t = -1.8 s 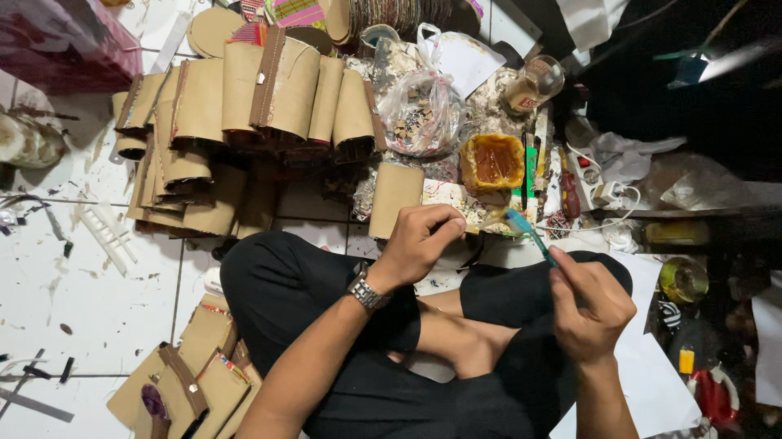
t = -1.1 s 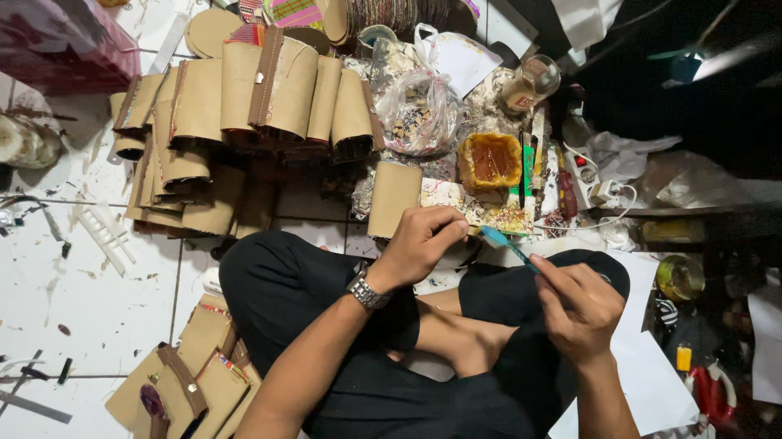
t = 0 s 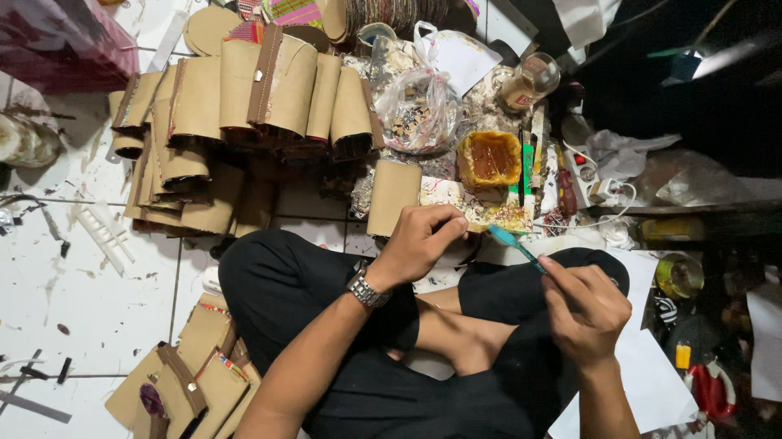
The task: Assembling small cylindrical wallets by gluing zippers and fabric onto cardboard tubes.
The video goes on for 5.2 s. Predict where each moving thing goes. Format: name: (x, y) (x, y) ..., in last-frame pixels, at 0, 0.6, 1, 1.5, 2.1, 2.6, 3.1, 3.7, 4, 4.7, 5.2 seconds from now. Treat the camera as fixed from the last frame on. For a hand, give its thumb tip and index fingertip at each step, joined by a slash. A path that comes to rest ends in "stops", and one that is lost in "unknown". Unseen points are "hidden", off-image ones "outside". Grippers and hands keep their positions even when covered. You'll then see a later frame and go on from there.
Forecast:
teal toothbrush: (527, 252) (565, 232) (528, 242) (516, 192) stops
thin tan strip: (480, 228) (481, 229) (460, 209) (453, 194) (472, 217) (483, 219) (482, 222) (513, 254) (519, 261) (512, 262) (476, 234)
tan fabric-lined cardboard tube: (393, 196) (393, 196) (393, 196) (393, 196) (393, 196) (393, 196) (448, 199) (458, 228) (461, 233) (470, 236) (469, 240)
left hand: (466, 221)/(462, 237) (466, 221)/(463, 237) (448, 202)/(453, 216) (441, 192)/(447, 203) (460, 211)/(467, 227) (441, 189)/(418, 200) (458, 219)/(436, 211) (471, 282)/(437, 203) (462, 292)/(445, 195) (463, 238)/(468, 202) (449, 230)/(449, 220)
right hand: (548, 272)/(544, 259) (576, 261)/(573, 244) (542, 263)/(538, 248) (517, 219)/(523, 204) (467, 222)/(465, 212) (482, 224)/(479, 225) (482, 224)/(475, 226) (520, 256)/(516, 254) (523, 264)/(517, 262) (518, 265)/(516, 262) (479, 239)/(485, 236)

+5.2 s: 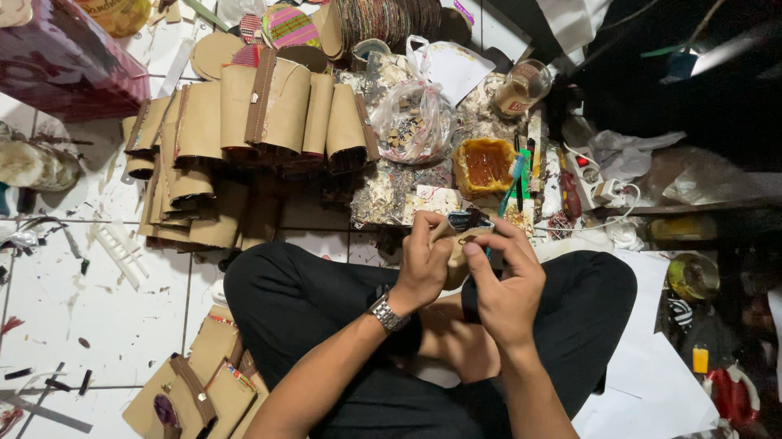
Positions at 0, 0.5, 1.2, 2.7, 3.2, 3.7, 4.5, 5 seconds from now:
tan fabric-lined cardboard tube: (459, 246) (457, 247) (463, 256) (466, 258) (471, 258) (471, 261) (477, 255) (474, 254)
left hand: (442, 237)/(444, 228) (441, 222)/(444, 237) (448, 234)/(463, 231) (451, 236)/(458, 251) (452, 238)/(470, 233) (453, 234)/(477, 218) (462, 245)/(479, 220) (454, 239)/(474, 217)
right hand: (469, 245)/(476, 243) (465, 241)/(472, 240) (471, 235)/(475, 233) (471, 238)/(475, 237) (472, 236)/(483, 237) (475, 230)/(495, 233) (470, 232)/(510, 207) (469, 231)/(509, 203)

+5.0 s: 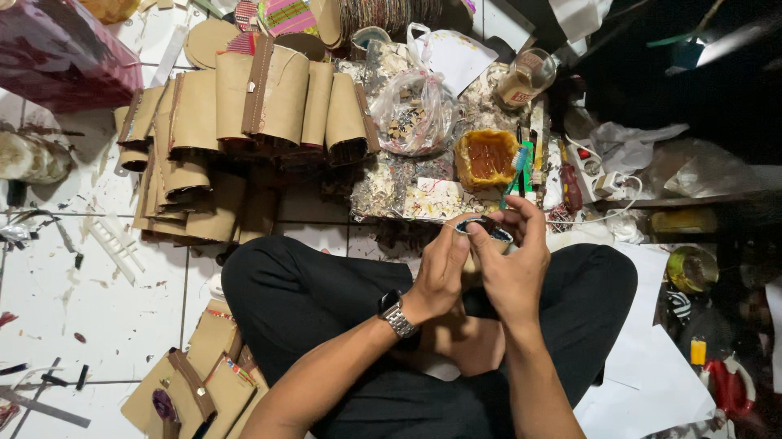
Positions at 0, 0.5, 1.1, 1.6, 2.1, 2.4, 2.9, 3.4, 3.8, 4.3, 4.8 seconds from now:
right hand: (472, 225)/(513, 197) (469, 225)/(511, 198) (471, 227)/(512, 200) (471, 228)/(512, 198) (468, 226)/(512, 196) (466, 227)/(512, 197) (466, 225)/(505, 198) (466, 226)/(510, 198) (470, 226)/(511, 199) (484, 235)/(518, 203) (475, 238)/(515, 200)

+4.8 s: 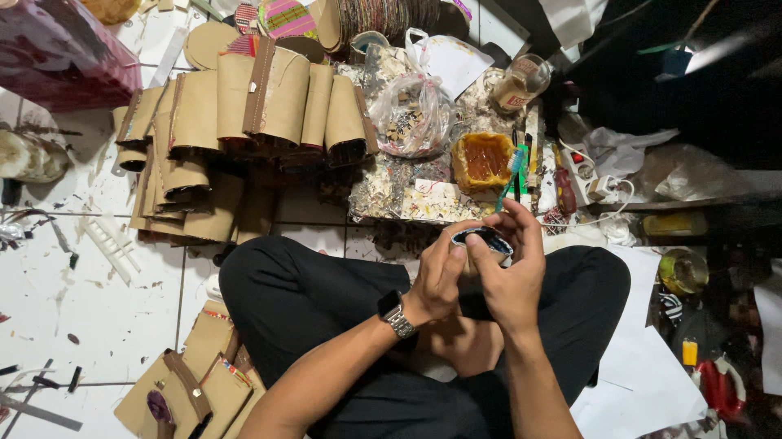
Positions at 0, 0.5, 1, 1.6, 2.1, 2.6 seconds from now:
tan fabric-lined cardboard tube: (477, 257) (477, 258) (480, 259) (473, 254) (478, 255) (465, 245)
left hand: (454, 247)/(476, 223) (456, 249)/(477, 225) (462, 252)/(481, 225) (450, 240)/(472, 218) (458, 247)/(474, 220) (437, 235)/(457, 211)

